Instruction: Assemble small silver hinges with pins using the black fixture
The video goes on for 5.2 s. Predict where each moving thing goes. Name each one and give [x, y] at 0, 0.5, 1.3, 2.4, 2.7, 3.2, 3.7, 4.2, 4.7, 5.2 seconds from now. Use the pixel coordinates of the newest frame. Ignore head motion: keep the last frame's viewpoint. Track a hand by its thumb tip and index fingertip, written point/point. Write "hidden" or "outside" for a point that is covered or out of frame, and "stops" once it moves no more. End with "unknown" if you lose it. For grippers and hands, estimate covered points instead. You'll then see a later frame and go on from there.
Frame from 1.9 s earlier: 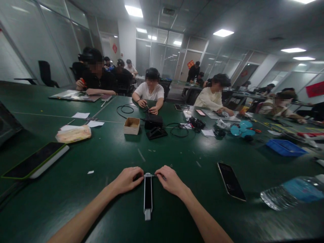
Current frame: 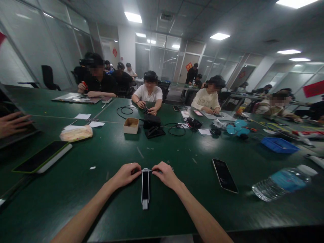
right hand: [153, 173]/[151, 171] [153, 172]/[150, 170] [153, 172]/[150, 170] [151, 171]/[149, 169] [150, 173]/[149, 168] [150, 172]/[150, 170] [151, 172]/[150, 170] [172, 158]/[170, 157] [172, 166]/[169, 166] [172, 167]/[170, 168]

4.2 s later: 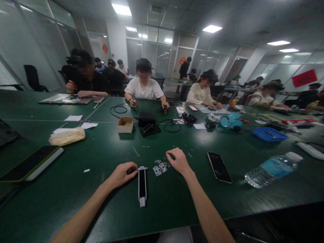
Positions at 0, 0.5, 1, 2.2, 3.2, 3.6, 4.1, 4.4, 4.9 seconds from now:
right hand: [167, 155]/[165, 154] [168, 163]/[165, 163] [168, 164]/[167, 165] [151, 169]/[148, 169] [150, 170]/[145, 169] [148, 171]/[144, 168] [147, 173]/[145, 168] stops

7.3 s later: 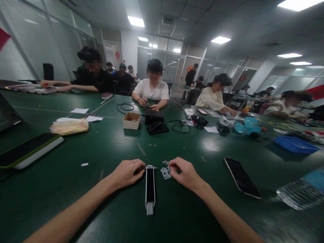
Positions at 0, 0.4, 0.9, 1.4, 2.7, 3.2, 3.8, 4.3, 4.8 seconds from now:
left hand: [143, 170]/[145, 168] [145, 169]/[147, 163] [152, 177]/[152, 178] [142, 166]/[142, 167] [144, 170]/[144, 169] [144, 171]/[144, 170] [145, 172]/[147, 168] [147, 170]/[148, 169] [144, 171]/[146, 170]
right hand: [171, 168]/[168, 168] [166, 172]/[161, 171] [158, 178]/[155, 177] [160, 172]/[157, 169] [160, 170]/[157, 170] [160, 170]/[156, 171] [160, 170]/[157, 170] [159, 170]/[157, 170] [157, 170]/[154, 169]

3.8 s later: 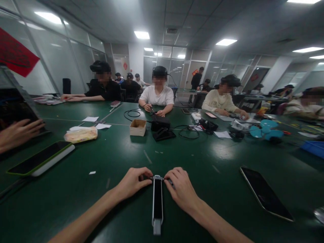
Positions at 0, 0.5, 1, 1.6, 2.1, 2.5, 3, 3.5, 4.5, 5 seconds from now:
black and white elongated fixture: [158, 202] [158, 202] [159, 203] [158, 206] [157, 204] [157, 203] [156, 203] [157, 203] [157, 209] [157, 207]
left hand: [152, 182]/[154, 178] [154, 181]/[155, 179] [151, 182]/[153, 180] [151, 182]/[153, 182] [150, 182]/[151, 181] [151, 182]/[151, 180] [149, 183]/[152, 180] [150, 183]/[151, 180] [159, 188]/[158, 186] [157, 188]/[158, 184]
right hand: [167, 181]/[165, 181] [167, 180]/[165, 181] [164, 181]/[161, 179] [165, 181]/[162, 181] [178, 174]/[176, 170] [193, 172]/[192, 173] [186, 173]/[187, 176] [180, 170]/[179, 171] [159, 188]/[156, 187] [161, 187]/[158, 186]

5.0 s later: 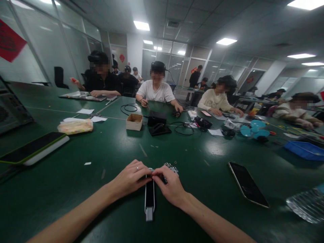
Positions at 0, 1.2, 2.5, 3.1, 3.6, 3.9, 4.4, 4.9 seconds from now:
left hand: [150, 177]/[152, 174] [140, 173]/[141, 172] [139, 173]/[141, 172] [140, 175]/[141, 172] [140, 174]/[142, 172] [141, 174]/[143, 171] stops
right hand: [154, 176]/[151, 175] [159, 171]/[157, 172] stops

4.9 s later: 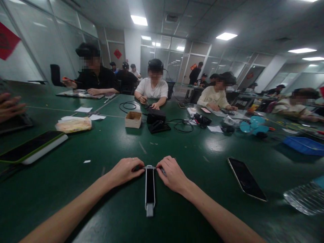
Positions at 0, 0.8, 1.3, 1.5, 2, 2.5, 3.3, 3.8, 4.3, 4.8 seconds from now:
right hand: [158, 169]/[157, 169] [177, 157]/[175, 156] [172, 164]/[170, 161] [170, 166]/[171, 163] [178, 161]/[175, 161] [178, 166]/[176, 165] [176, 162]/[174, 163] [169, 165]/[167, 166] [165, 171]/[161, 172] [162, 173]/[157, 174]

